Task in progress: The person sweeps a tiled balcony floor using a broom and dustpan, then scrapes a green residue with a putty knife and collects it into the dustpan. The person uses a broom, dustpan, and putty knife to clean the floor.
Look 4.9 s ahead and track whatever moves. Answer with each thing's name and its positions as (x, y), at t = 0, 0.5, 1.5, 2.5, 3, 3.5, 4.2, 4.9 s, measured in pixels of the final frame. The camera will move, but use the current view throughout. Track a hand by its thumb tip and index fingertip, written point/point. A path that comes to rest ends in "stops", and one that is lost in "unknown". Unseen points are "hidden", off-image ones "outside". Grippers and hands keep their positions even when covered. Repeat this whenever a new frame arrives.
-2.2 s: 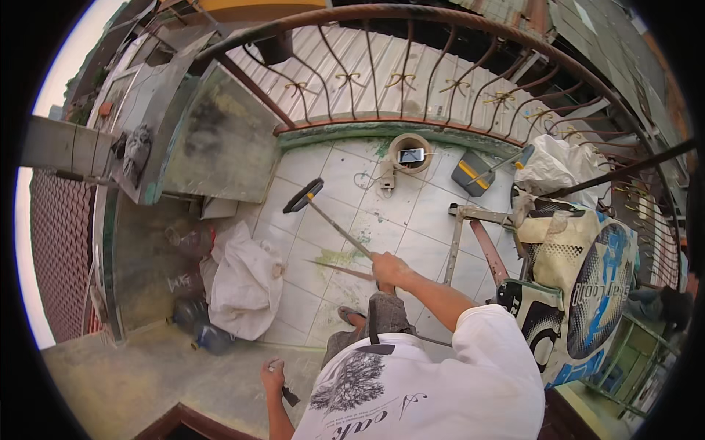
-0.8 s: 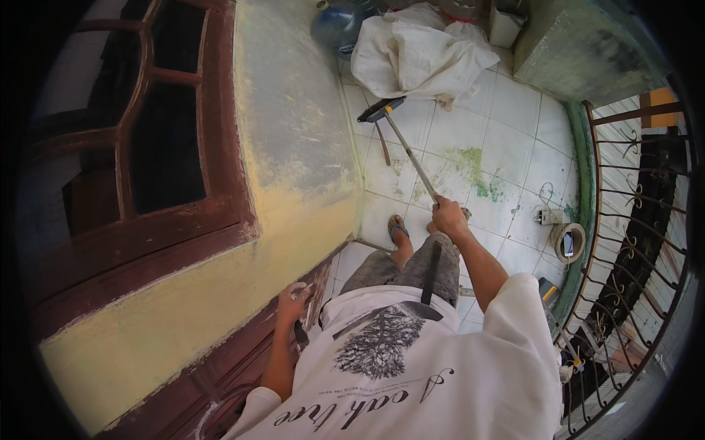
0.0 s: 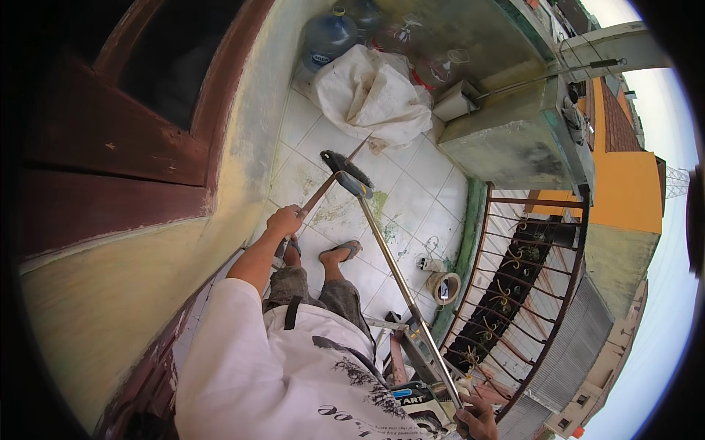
broom with black head and metal handle: (394, 269) (410, 277) (354, 244) (319, 259) (322, 274) (344, 278) (349, 268) (364, 286)
thin brown wooden strip: (327, 185) (261, 253) (231, 339) (234, 362) (231, 367) (232, 368) (235, 371) (243, 355)
dark putty knife: (282, 246) (231, 312) hidden hidden hidden hidden (240, 392) (187, 290)
left hand: (303, 215)/(297, 211) (239, 281)/(234, 279) (240, 363)/(237, 363) (248, 389)/(246, 388) (241, 392)/(240, 391) (243, 395)/(243, 397) (245, 398)/(242, 400) (246, 380)/(243, 382)
right hand: (459, 410)/(459, 397) (452, 355)/(453, 342) (398, 296)/(392, 283) (363, 302)/(358, 295) (365, 313)/(361, 306) (391, 318)/(387, 310) (387, 322)/(385, 313) (387, 340)/(387, 332)

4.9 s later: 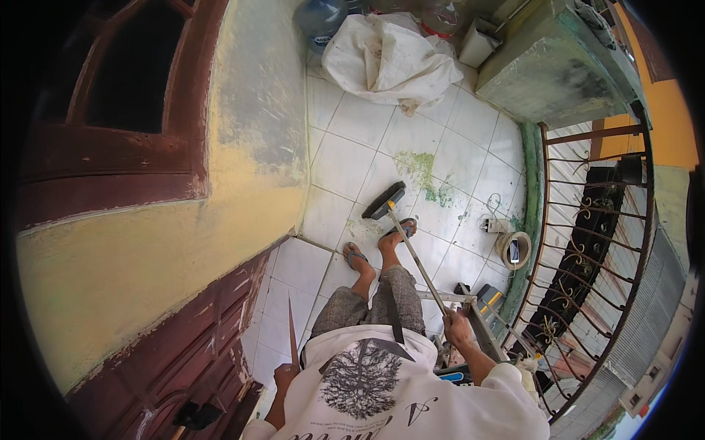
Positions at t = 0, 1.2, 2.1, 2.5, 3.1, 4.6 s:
broom with black head and metal handle: (414, 255) (471, 167) (487, 196) (419, 255) (448, 248) (429, 211)
thin brown wooden strip: (293, 339) (280, 242) (314, 167) (314, 183) (326, 164) (331, 139)
dark putty knife: (235, 280) (257, 322) (259, 251) (263, 255) (257, 213) (271, 197)
left hand: (294, 364)/(292, 367) (270, 278)/(265, 277) (285, 209)/(281, 212) (284, 217)/(281, 219) (291, 185)/(287, 185) (302, 165)/(299, 166)
right hand: (443, 315)/(444, 305) (469, 211)/(469, 207) (479, 251)/(488, 241) (414, 325)/(424, 312) (416, 295)/(429, 289) (416, 277)/(424, 272)

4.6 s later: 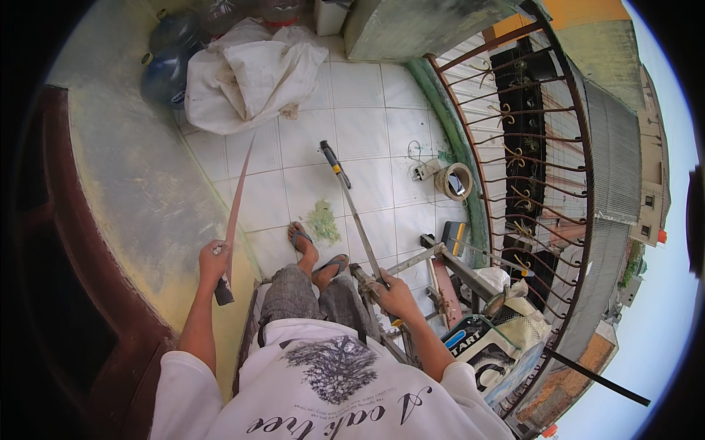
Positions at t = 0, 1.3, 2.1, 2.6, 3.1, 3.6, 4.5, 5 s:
broom with black head and metal handle: (357, 220) (330, 184) (334, 238) (342, 279) (383, 184) (406, 50) (387, 29) (394, 21)
thin brown wooden strip: (236, 205) (305, 298) (402, 274) (397, 275) (388, 274) (376, 282) (383, 276) (375, 296)
dark putty knife: (222, 288) (375, 330) hidden hidden hidden hidden hidden (445, 297)
left hand: (227, 246)/(226, 245) (338, 315)/(338, 317) (435, 273)/(437, 274) (427, 275)/(428, 275) (420, 275)/(422, 275) (409, 284)/(409, 285) (424, 276)/(425, 277) (410, 303)/(410, 303)
right hand: (376, 286)/(381, 273) (398, 182)/(383, 172) (375, 198)/(360, 194) (367, 231)/(353, 234) (461, 124)/(442, 117) (449, 3)/(436, 6) outside outside

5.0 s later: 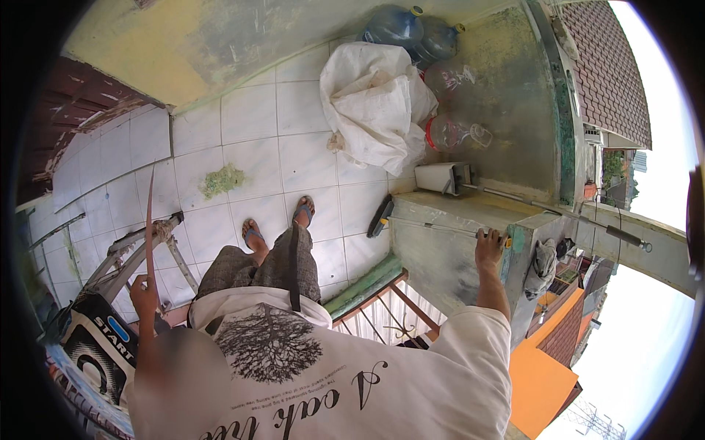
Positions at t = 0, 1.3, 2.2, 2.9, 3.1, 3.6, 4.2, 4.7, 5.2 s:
broom with black head and metal handle: (435, 227) (412, 283) (408, 286) (408, 284) (409, 288) (421, 286) (422, 287) (415, 278) (415, 278)
thin brown wooden strip: (149, 240) (166, 191) (194, 162) (192, 163) (201, 162) (216, 147) (200, 162) (233, 155) (362, 149)
dark putty knife: (161, 321) (154, 297) (151, 276) (150, 283) (155, 271) (163, 257) (162, 268) (190, 260) (283, 237)
left hand: (147, 280)/(147, 281) (152, 239)/(150, 236) (167, 211)/(161, 209) (167, 212)/(161, 212) (173, 205)/(167, 206) (185, 198)/(180, 195) (176, 206)/(172, 204) (210, 203)/(207, 199) (319, 200)/(319, 191)
right hand: (479, 238)/(479, 230) (459, 328)/(461, 318) (456, 331)/(458, 329) (448, 328)/(455, 329) (447, 327)/(455, 328) (458, 315)/(459, 313) (456, 314)/(460, 305) (422, 292)/(430, 280) (324, 179)/(322, 172)

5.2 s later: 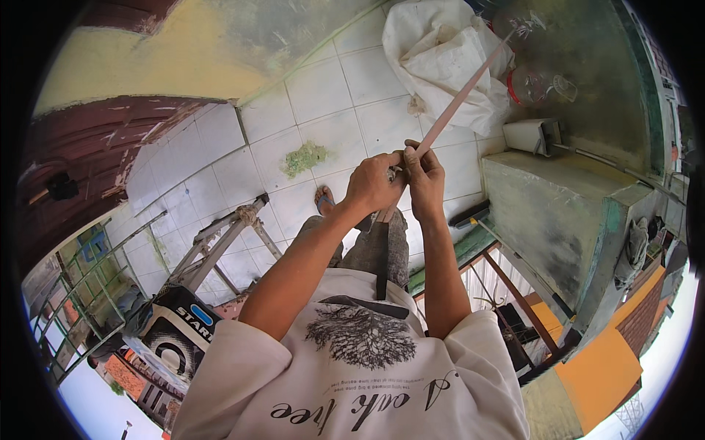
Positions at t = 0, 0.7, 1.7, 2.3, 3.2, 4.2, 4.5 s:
thin brown wooden strip: (446, 115) (457, 138) (441, 173) (461, 156) (437, 140) (345, 120) (315, 126)
dark putty knife: (368, 216) (362, 196) (428, 159) (444, 141) (408, 130) (322, 146) (298, 158)
gray long-handled dustpan with yellow comb: hidden hidden (327, 313) (327, 313) (340, 344) (470, 195) (441, 152)
left hand: (405, 174)/(405, 165) (407, 167)/(400, 173) (453, 173)/(451, 173) (468, 169)/(469, 166) (440, 150)/(440, 147) (348, 124)/(347, 126) (319, 132)/(317, 135)
right hand: (408, 152)/(406, 144) (421, 151)/(423, 142) (466, 184)/(480, 188) (335, 330)/(317, 332) (296, 409)/(294, 413) (486, 360)/(495, 354) (523, 250)/(532, 244)

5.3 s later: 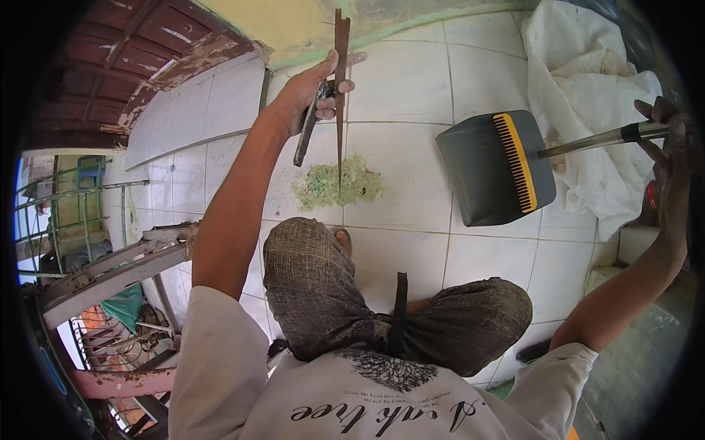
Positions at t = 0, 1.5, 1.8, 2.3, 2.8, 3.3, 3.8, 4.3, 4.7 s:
thin brown wooden strip: (340, 82) (385, 105) (317, 52) (371, 131) (404, 154) (413, 147) (421, 141) stops
dark putty knife: (306, 132) (346, 156) (322, 127) (304, 129) (302, 140) (349, 134) (363, 118) (367, 130) (408, 200)
left hand: (335, 49)/(359, 60) (383, 95)/(396, 96) (329, 53)/(342, 46) (364, 127)/(383, 95) (366, 147)/(368, 98) (348, 103)/(344, 91) (355, 112)/(353, 112) (347, 111)/(346, 96) (301, 184)/(289, 169)

